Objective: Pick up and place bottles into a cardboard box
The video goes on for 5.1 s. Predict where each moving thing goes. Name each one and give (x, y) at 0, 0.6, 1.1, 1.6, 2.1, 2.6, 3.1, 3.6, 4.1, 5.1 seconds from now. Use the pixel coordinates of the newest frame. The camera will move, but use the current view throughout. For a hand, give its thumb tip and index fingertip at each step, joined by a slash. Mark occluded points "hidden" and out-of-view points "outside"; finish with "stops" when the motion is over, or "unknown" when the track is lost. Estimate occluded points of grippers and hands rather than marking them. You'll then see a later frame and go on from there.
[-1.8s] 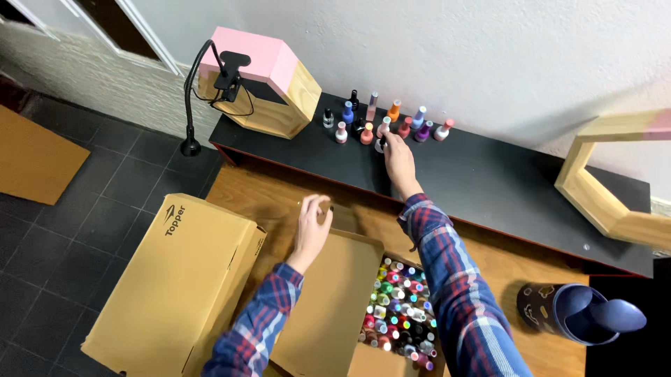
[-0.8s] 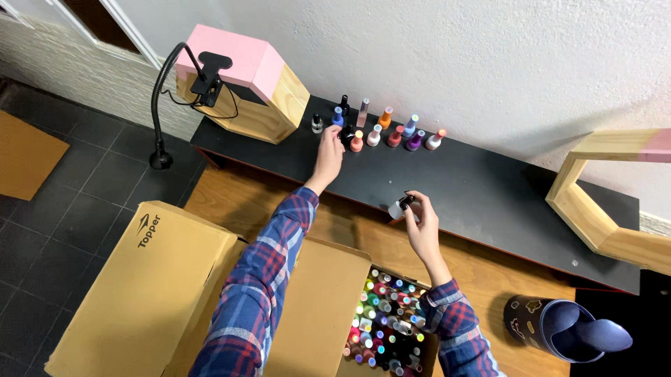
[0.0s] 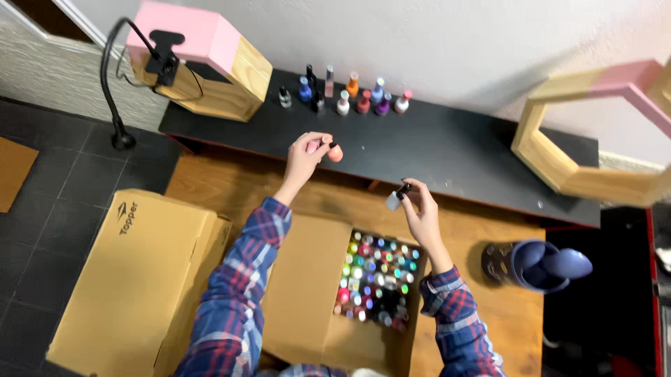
frosted nail polish bottle with black cap: (396, 197) (422, 335) (403, 355) hidden hidden hidden hidden hidden hidden hidden
pale pink nail polish bottle: (312, 148) (346, 264) (372, 351) (390, 343) (392, 340) (378, 342) (380, 337) stops
peach nail polish bottle: (334, 152) (361, 302) (378, 349) (382, 345) (386, 340) stops
left hand: (329, 144)/(328, 136) (361, 314)/(366, 302) (379, 359)/(381, 354) (393, 350)/(392, 344) (383, 358)/(393, 332) (379, 349)/(385, 342) (380, 340)/(385, 328) (358, 295)/(365, 291) (303, 169)/(307, 162) (295, 96)/(296, 85)
right hand: (402, 195)/(404, 180) (424, 336)/(427, 324) (401, 359)/(404, 351) (405, 348)/(406, 346) (392, 346)/(395, 342) (394, 337)/(397, 337) (405, 343)/(407, 338) (420, 287)/(416, 283) (406, 171)/(401, 161) (394, 106)/(390, 96)

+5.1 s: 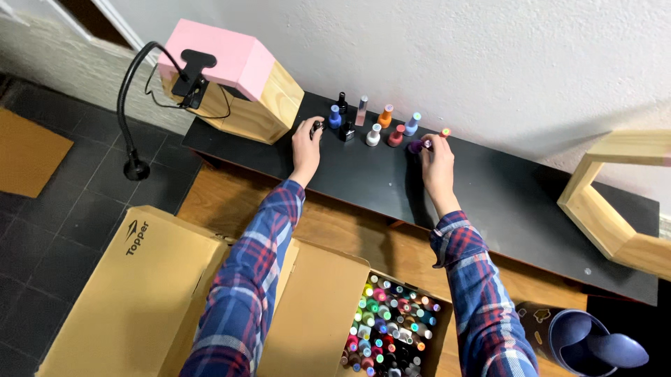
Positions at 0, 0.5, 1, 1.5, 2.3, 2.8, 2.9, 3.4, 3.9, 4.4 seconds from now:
clear nail polish bottle with black cap: (316, 129) (340, 127) (342, 138) (349, 263) hidden hidden hidden hidden hidden hidden
dark squat nail polish bottle: (347, 131) (347, 130) (349, 139) (362, 256) outside outside outside hidden hidden hidden
purple nail polish bottle: (418, 147) (448, 146) (448, 154) (458, 292) outside outside outside outside outside outside
white nail polish bottle with pink cap: (443, 135) (443, 135) (435, 149) (433, 267) outside outside outside outside outside outside
left hand: (321, 129)/(324, 118) (353, 133)/(347, 114) (351, 138)/(352, 128) (371, 270)/(373, 256) outside outside outside outside outside (358, 376)/(356, 374)
right hand: (426, 150)/(424, 141) (455, 139)/(465, 119) (440, 148)/(445, 137) (446, 282)/(448, 270) outside outside outside outside outside outside

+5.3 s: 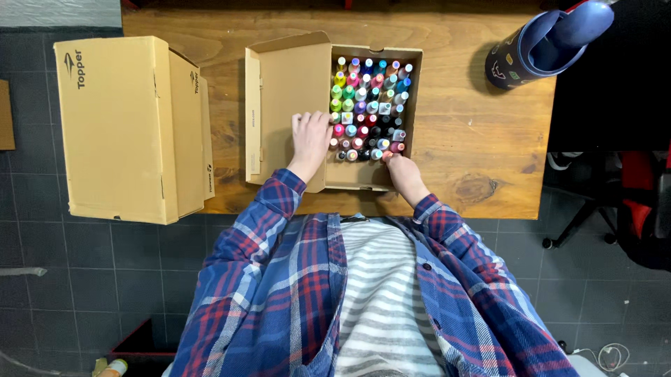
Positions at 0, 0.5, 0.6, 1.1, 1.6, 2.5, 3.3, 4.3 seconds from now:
white nail polish bottle: outside outside outside outside outside outside outside (318, 139)
orange nail polish bottle: outside outside outside outside outside outside outside (332, 142)
red nail polish bottle: outside outside outside outside outside outside outside (356, 172)
light blue nail polish bottle: outside outside outside outside outside outside outside (352, 163)
left hand: (331, 131)/(331, 124) (302, 79)/(306, 68) (293, 54)/(296, 42) outside outside outside outside (334, 147)/(336, 135)
right hand: (397, 164)/(390, 166) (384, 110)/(387, 107) (380, 81)/(386, 77) outside outside outside outside (355, 167)/(348, 157)

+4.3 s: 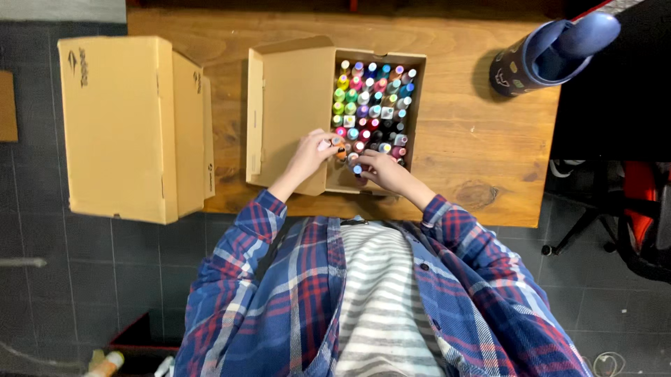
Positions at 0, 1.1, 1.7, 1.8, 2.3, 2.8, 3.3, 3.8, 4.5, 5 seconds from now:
white nail polish bottle: (324, 145) (316, 152) (346, 160) (348, 163) (337, 158) (338, 162) (356, 174) (337, 164) hidden hidden
orange nail polish bottle: (339, 149) (325, 154) (358, 162) (362, 166) (360, 177) (356, 168) (356, 168) (356, 168) (356, 168) hidden
light blue nail polish bottle: (358, 170) (332, 161) stops
left hand: (341, 154)/(342, 142) (327, 158)/(330, 145) (356, 166)/(357, 146) (359, 169)/(358, 149) (344, 168)/(342, 150) (349, 169)/(354, 155) (365, 188)/(370, 168) (348, 164)/(357, 158) (310, 103)/(316, 94) outside
right hand: (361, 174)/(354, 164) (343, 171)/(339, 159) (359, 171)/(356, 149) (361, 173)/(358, 156) (362, 180)/(358, 171) (371, 171)/(364, 165) (373, 184)/(370, 173) (380, 178)/(377, 170) (379, 122)/(376, 118) outside

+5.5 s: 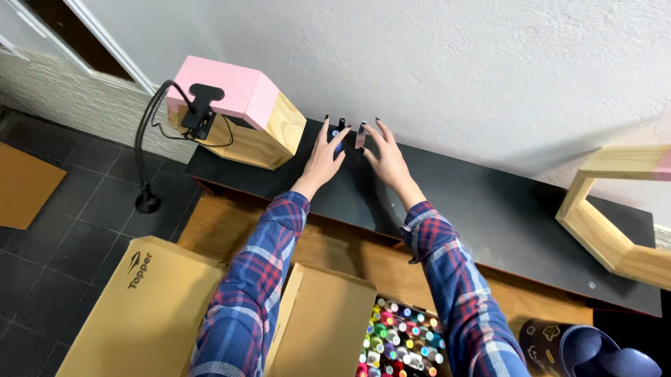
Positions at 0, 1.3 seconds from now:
royal blue nail polish bottle: (337, 142) (345, 317)
black nail polish bottle: (341, 126) (359, 289)
tall mauve bottle with silver cap: (361, 136) (418, 307)
left hand: (340, 151)/(349, 130) (361, 288)/(364, 277)
right hand: (363, 150)/(364, 126) (430, 303)/(422, 287)

